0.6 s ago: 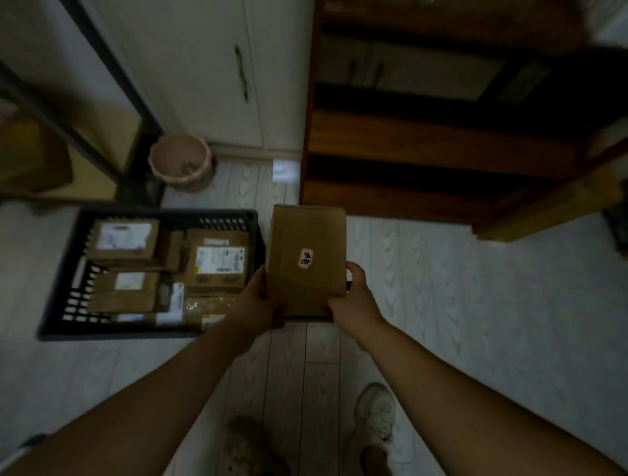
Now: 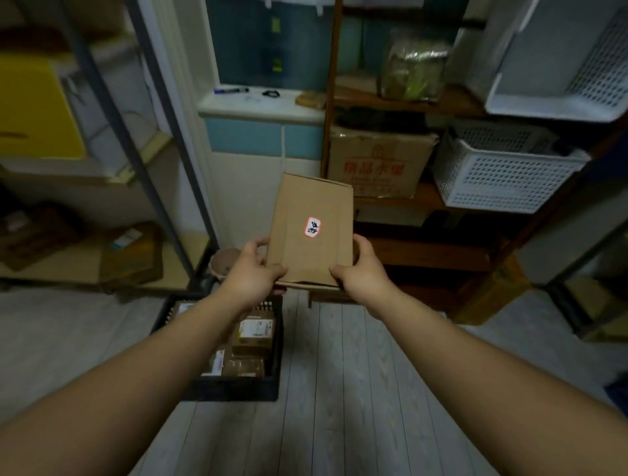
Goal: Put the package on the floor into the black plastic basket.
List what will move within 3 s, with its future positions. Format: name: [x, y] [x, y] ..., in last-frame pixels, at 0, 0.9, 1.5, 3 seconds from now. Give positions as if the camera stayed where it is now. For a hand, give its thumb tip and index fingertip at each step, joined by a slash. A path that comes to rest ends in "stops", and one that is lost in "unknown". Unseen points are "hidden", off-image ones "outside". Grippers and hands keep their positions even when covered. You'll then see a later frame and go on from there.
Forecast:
flat brown cardboard box with small red-bordered sticker: [312, 232] [140, 210] [156, 256] [186, 349]
left hand: [286, 265]/[269, 239] [34, 207]/[38, 168] [106, 269]/[106, 243] [177, 362]/[178, 349]
right hand: [331, 265]/[348, 232] [205, 206]/[237, 181] [191, 269]/[209, 248] [193, 363]/[206, 343]

